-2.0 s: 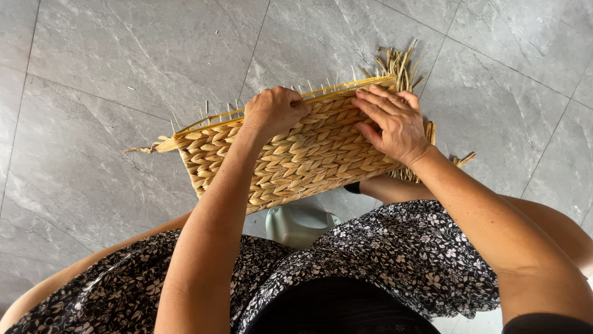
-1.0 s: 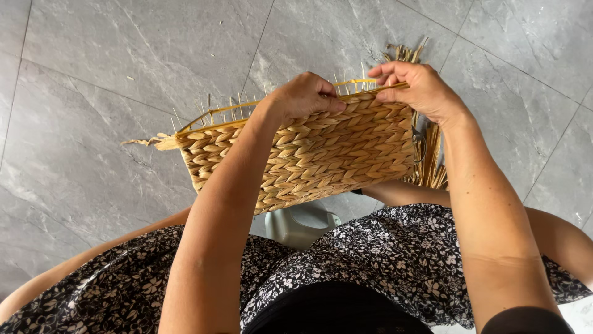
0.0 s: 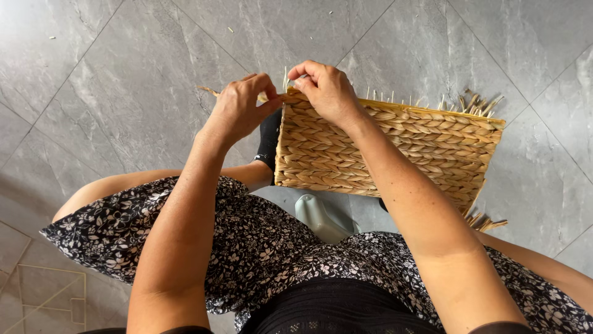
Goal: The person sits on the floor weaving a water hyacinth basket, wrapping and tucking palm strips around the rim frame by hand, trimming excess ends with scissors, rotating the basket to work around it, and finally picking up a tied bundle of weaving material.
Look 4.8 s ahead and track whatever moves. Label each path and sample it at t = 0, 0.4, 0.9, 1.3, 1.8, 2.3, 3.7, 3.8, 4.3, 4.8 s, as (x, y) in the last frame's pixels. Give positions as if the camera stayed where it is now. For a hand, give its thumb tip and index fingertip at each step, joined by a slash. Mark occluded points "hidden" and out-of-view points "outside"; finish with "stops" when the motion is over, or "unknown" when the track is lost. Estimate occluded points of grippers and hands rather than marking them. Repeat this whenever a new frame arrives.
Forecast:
woven water hyacinth basket: (385, 150) (386, 151) (380, 156) (332, 158) (349, 182) (362, 184) (360, 175) (356, 174) (362, 175) (366, 183)
long water hyacinth strip: hidden hidden hidden (350, 140) (350, 140) (397, 217) (260, 202) (261, 202) (288, 199) (286, 201)
left hand: (280, 102)/(270, 95) (287, 90)/(278, 89) (227, 47)/(228, 42) (256, 122)/(243, 86) (264, 189)/(251, 165) (374, 229)/(374, 205) (374, 213)/(377, 200) (369, 221)/(378, 195) (401, 214)/(405, 205) (414, 250)/(426, 219)
right hand: (296, 79)/(293, 75) (291, 85)/(291, 83) (322, 91)/(319, 87) (442, 177)/(453, 161) (444, 207)/(442, 203) (441, 211)/(447, 204) (431, 199)/(440, 200) (435, 195)/(444, 198) (413, 222)/(425, 203) (418, 205)/(430, 203)

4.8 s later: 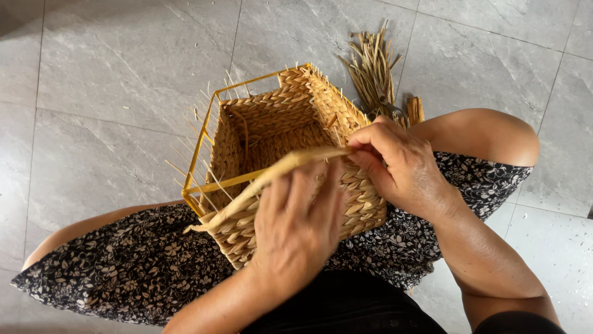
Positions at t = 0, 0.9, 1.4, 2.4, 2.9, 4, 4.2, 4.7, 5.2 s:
long water hyacinth strip: (223, 219) (218, 223) (215, 231) (323, 193) (323, 193) (323, 193) (323, 193) (323, 193) (317, 197)
short water hyacinth strip: (273, 173) (334, 161) (355, 147) (310, 163) hidden (310, 149) (306, 155) (301, 165) hidden
left hand: (352, 195)/(341, 164) (319, 172)/(312, 162) (321, 183)/(333, 152) (328, 180)/(320, 168) (339, 181)/(339, 159) (319, 178)/(308, 160) (320, 171)/(312, 156) (272, 178)/(258, 178) (353, 188)/(349, 169)
right hand: (352, 153)/(358, 146) (352, 161)/(354, 154) (390, 133)/(385, 131) (355, 166)/(349, 149) (353, 135)/(342, 137) (322, 141)/(320, 141) (321, 152)/(312, 156) (350, 164)/(329, 124) (362, 178)/(359, 172)

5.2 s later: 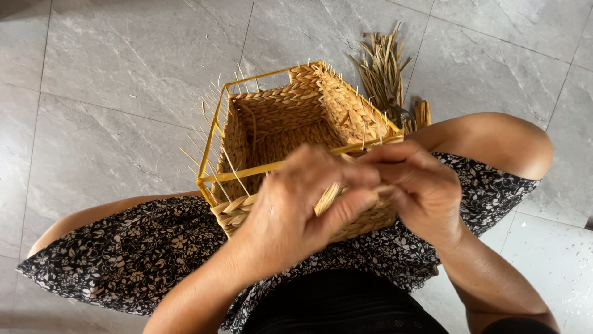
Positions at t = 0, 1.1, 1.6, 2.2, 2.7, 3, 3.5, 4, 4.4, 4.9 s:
long water hyacinth strip: (326, 199) (311, 221) stops
short water hyacinth strip: hidden (352, 180) (355, 183) (352, 165) (359, 179) (362, 188) (366, 183) (363, 180) (354, 189) (350, 144)
left hand: (361, 191)/(359, 172) (338, 161)/(337, 153) (342, 164)/(337, 154) (342, 165)/(342, 153) (344, 169)/(339, 156) (343, 167)/(334, 150) (349, 168)/(337, 159) (346, 164)/(336, 154) (344, 169)/(336, 152) (338, 169)/(341, 158)
right hand: (368, 181)/(366, 175) (356, 169)/(356, 160) (364, 172)/(369, 165) (364, 183)/(359, 167) (364, 195)/(367, 176) (354, 128)/(345, 125) (349, 161)/(340, 166) (346, 154)/(334, 161) (346, 160)/(332, 164) (337, 138)/(342, 141)

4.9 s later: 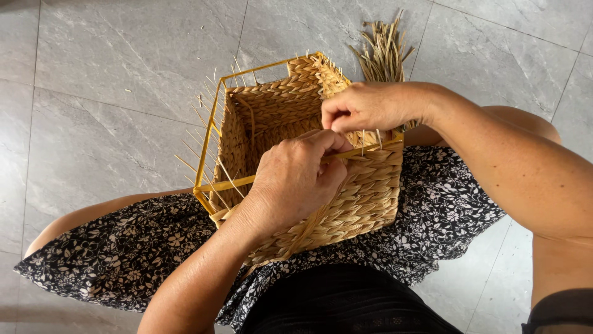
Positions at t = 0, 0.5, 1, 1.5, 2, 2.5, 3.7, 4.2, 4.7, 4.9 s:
long water hyacinth strip: (304, 234) (266, 230) (228, 226) (188, 222) (331, 182) (203, 215) (372, 77) (358, 98) (328, 96) (324, 104)
short water hyacinth strip: (350, 137) (358, 128) (356, 127) hidden hidden hidden hidden hidden hidden hidden
left hand: (338, 163)/(341, 152) (355, 191)/(339, 161) (315, 190)/(324, 159) (318, 182)/(300, 156) (311, 216)/(318, 201) (302, 173)/(312, 148) (327, 177)/(342, 133) (334, 177)/(348, 138) (336, 179)/(350, 138) (339, 179)/(352, 140)
right hand: (337, 131)/(343, 134) (360, 103)/(371, 109) (358, 105)/(367, 110) (324, 127)/(314, 130) (323, 132)/(314, 130) (331, 140)/(310, 143) (394, 29)/(386, 32) (360, 98)/(352, 98) (358, 124)/(348, 121) (352, 131)/(348, 127)

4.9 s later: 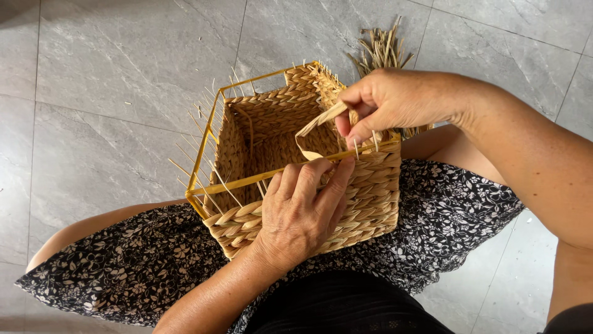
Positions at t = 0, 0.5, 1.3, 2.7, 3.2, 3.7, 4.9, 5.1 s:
woven water hyacinth basket: (296, 161) (296, 162) (297, 167) (294, 169) (292, 170) stops
long water hyacinth strip: (322, 118) (324, 122) (342, 156) (428, 196) (403, 214) (381, 205) (377, 202) (375, 201)
left hand: (338, 192)/(350, 154) (343, 168)/(355, 146) (325, 156)/(319, 153) (361, 156)/(341, 146) (349, 163)/(339, 147) (341, 151)/(340, 156) (345, 152)/(348, 152) (345, 152)/(347, 152)
right hand: (351, 143)/(347, 139) (349, 147)/(340, 141) (345, 177)/(325, 159) (493, 208)/(489, 189) (378, 171)/(383, 163) (355, 175)/(360, 159) (354, 175)/(362, 163) (351, 175)/(359, 165)

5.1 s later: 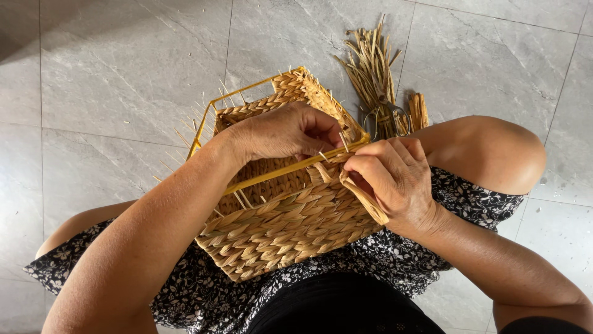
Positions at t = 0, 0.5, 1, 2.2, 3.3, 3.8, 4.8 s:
long water hyacinth strip: (369, 200) (372, 190) (305, 130) (348, 139) hidden (351, 107) (349, 117)
left hand: (337, 153)/(339, 154) (341, 153)/(345, 157) (273, 109)/(262, 108) (337, 133)/(340, 129) (332, 178)/(350, 143) (341, 179)/(357, 152) (353, 165)/(356, 155)
right hand: (343, 176)/(349, 165) (349, 177)/(351, 164) (374, 178)/(367, 149) (360, 127)/(349, 133) unknown

